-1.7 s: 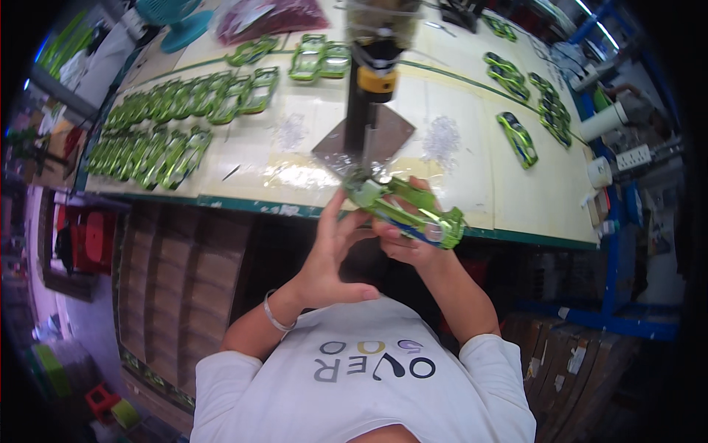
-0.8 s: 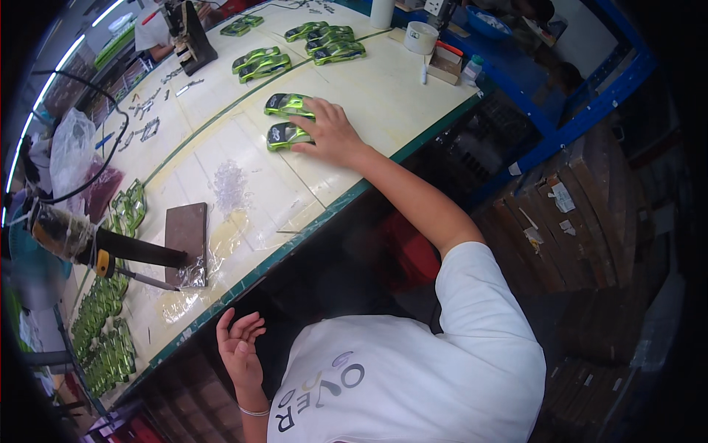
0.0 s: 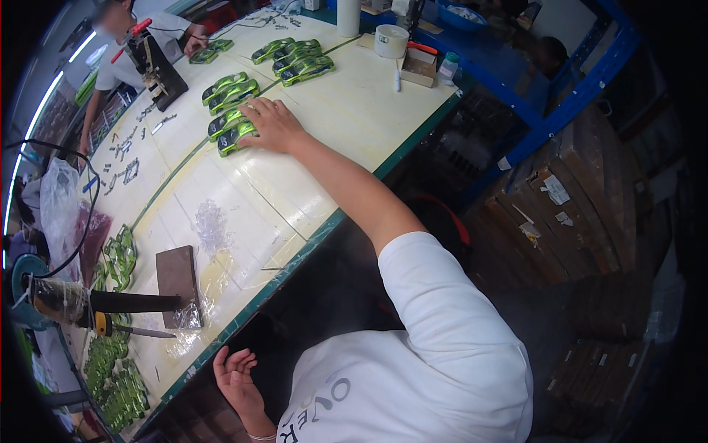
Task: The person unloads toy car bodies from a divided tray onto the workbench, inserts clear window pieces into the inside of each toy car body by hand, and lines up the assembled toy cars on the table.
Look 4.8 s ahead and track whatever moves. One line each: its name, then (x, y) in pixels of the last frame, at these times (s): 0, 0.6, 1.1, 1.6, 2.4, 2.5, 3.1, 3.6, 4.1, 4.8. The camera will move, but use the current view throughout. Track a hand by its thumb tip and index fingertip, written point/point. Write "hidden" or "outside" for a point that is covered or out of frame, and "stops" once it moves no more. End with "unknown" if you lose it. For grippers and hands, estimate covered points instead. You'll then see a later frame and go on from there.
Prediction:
green toy car body: (136, 384) (136, 384) (134, 381) (136, 382) (139, 392) (137, 393) (186, 409) (266, 364) (285, 331) (280, 340)
left hand: (234, 373)/(224, 348) (149, 372)/(132, 368) (144, 383)/(131, 380) (150, 394)/(142, 392) (153, 406)/(148, 404) (157, 404)/(151, 402) (222, 415)/(214, 412) (173, 356)/(169, 350) (145, 332)/(146, 335) (184, 388)/(176, 378)
right hand: (241, 143)/(243, 106) (262, 154)/(266, 116) (276, 163)/(280, 127) (276, 161)/(280, 130) (278, 156)/(283, 130) (293, 156)/(297, 136) (267, 396)/(235, 369) (277, 356)/(257, 338) (300, 328)/(277, 312) (291, 350)/(270, 311)

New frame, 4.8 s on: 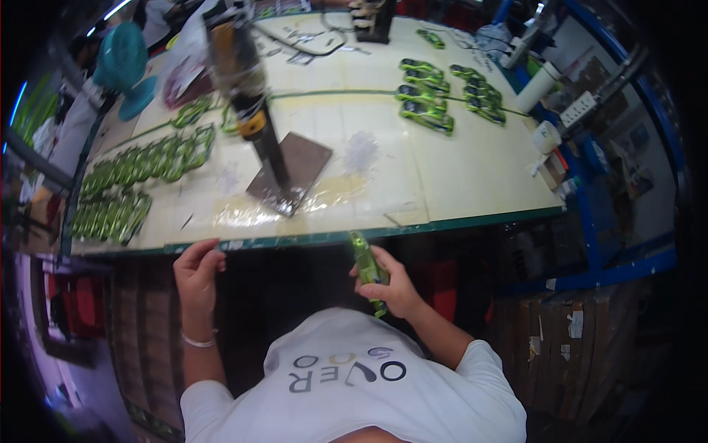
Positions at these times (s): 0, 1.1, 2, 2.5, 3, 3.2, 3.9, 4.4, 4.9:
green toy car body: (370, 274) (345, 276) (336, 292) (331, 291) (325, 286) (333, 285) (336, 294) (313, 280) (306, 287)
left hand: (216, 251)/(216, 238) (325, 296)/(327, 274) (304, 272)/(318, 268) (298, 271)/(311, 266) (304, 274)/(317, 263) (319, 277)/(332, 264) (331, 290)/(338, 277) (297, 277)/(307, 263) (305, 300)/(299, 260)
right hand: (362, 290)/(359, 249) (345, 301)/(348, 252) (395, 161)/(397, 155) (400, 166)/(400, 168) (392, 192)/(392, 195) (363, 257)/(364, 255) (359, 281)/(361, 275) (323, 292)/(324, 248) (309, 316)/(299, 281)

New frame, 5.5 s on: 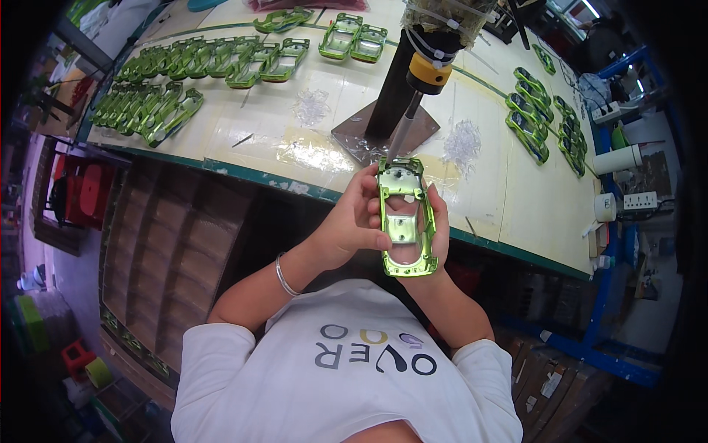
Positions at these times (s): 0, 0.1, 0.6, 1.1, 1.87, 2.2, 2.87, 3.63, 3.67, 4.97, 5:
green toy car body: (405, 217) (406, 215) (408, 216) (412, 219) (412, 206) (415, 204) (423, 206) (527, 178) (526, 175) (581, 172) (581, 172)
green toy car body: (176, 117) (176, 117) (176, 117) (176, 117) (176, 117) (176, 117) (176, 117) (176, 117) (176, 117) (237, 139) (253, 153)
left hand: (394, 246)/(383, 167) (395, 244)/(383, 164) (396, 239)/(384, 163) (401, 240)/(388, 165) (385, 280)/(361, 167) (387, 289)/(363, 168) (389, 298)/(365, 169) (371, 269)/(381, 235) (372, 268)/(381, 235) (241, 171)/(237, 167) (256, 186)/(253, 180)
right hand: (435, 185)/(379, 177) (435, 183)/(379, 175) (439, 182)/(381, 173) (450, 194)/(397, 181) (431, 174)/(397, 189) (436, 172)/(398, 180) (436, 173)/(403, 180) (518, 191)/(530, 170) (519, 189)/(532, 167) (458, 226)/(461, 210) (439, 236)/(442, 209)

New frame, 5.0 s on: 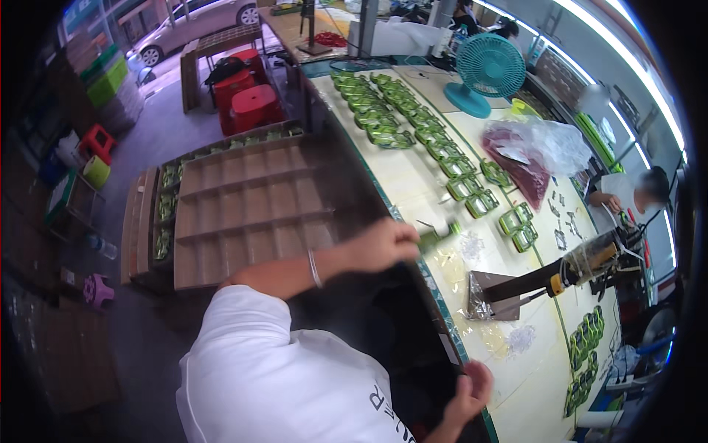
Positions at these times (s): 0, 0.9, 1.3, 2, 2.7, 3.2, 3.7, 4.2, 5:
green toy car body: (434, 237) (441, 395) (442, 391) (433, 390) (428, 375) (432, 376) (444, 370) (451, 375) (447, 365)
left hand: (416, 254)/(415, 249) (464, 234)/(462, 234) (456, 232)/(455, 233) (442, 252)/(451, 248) (437, 361)/(449, 356) (432, 369)/(446, 361) (428, 374)/(444, 367) (430, 380)/(446, 373) (430, 358)/(444, 351)
right hand: (470, 376)/(484, 362) (448, 396)/(453, 376) (448, 392)/(454, 373) (437, 390)/(439, 370) (412, 374)/(442, 355) (412, 378)/(446, 360) (419, 371)/(453, 357) (424, 376)/(462, 363) (422, 372)/(462, 354)

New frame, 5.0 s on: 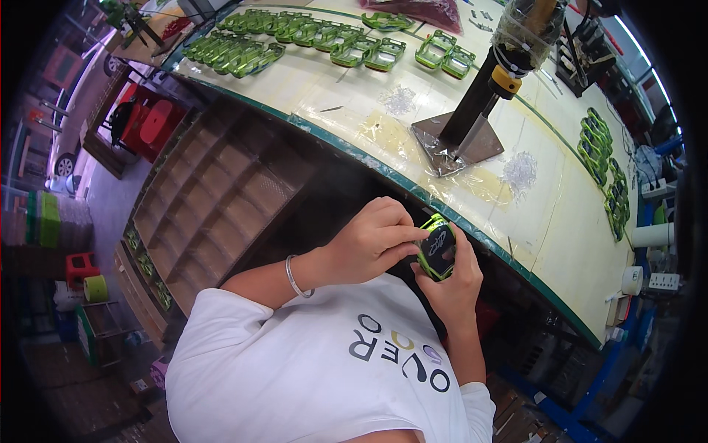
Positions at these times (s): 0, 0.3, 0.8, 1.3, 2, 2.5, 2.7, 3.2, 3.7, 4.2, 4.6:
green toy car body: (437, 247) (436, 245) (427, 244) (410, 256) (410, 254) (416, 258) (414, 255) (415, 253) (419, 253) (414, 253) (407, 253)
left hand: (412, 249)/(422, 234) (411, 249)/(426, 232) (409, 230)/(418, 219) (404, 226)/(417, 234) (415, 217)/(425, 230) (425, 223)/(434, 234) (422, 227)/(428, 239) (417, 242)/(423, 246) (417, 248)/(425, 246) (413, 245)/(420, 243) (410, 245)/(410, 247)
right hand: (421, 264)/(452, 224) (422, 260)/(453, 224) (412, 265)/(446, 227) (527, 196)/(528, 192) (549, 221)/(548, 211) (493, 245)/(488, 236) (468, 245)/(466, 236) (445, 253)/(442, 248) (443, 252)/(440, 247) (438, 252)/(439, 247) (427, 256)/(432, 232)

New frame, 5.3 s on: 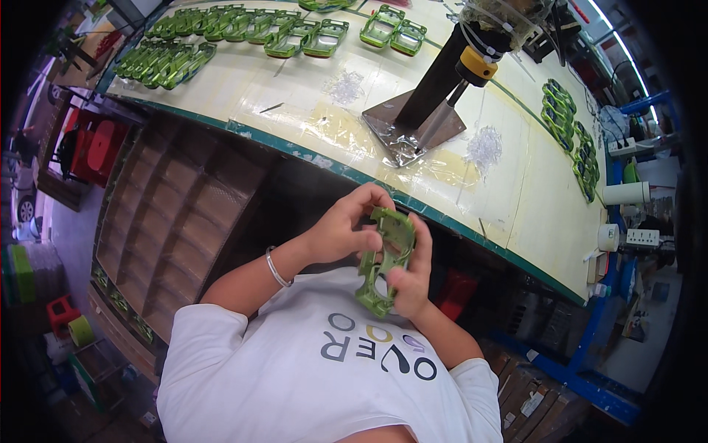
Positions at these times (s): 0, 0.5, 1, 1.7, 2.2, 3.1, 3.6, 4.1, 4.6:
green toy car body: (386, 260) (423, 207) (428, 205) (438, 204) (432, 196) (446, 192) (446, 192) (442, 197) (547, 163)
left hand: (385, 252)/(388, 207) (413, 226)/(406, 157) (420, 218)/(410, 151) (434, 199)/(413, 152) (414, 226)/(399, 155) (405, 274)/(397, 154) (404, 277)/(393, 155) (394, 272)/(387, 164) (354, 211)/(360, 185)
right hand: (382, 273)/(398, 223) (455, 185)/(407, 170) (463, 182)/(412, 165) (473, 185)/(422, 176) (457, 172)/(413, 163) (462, 165)/(430, 172) (461, 164)/(421, 167) (452, 172)/(417, 173) (542, 174)/(551, 158)

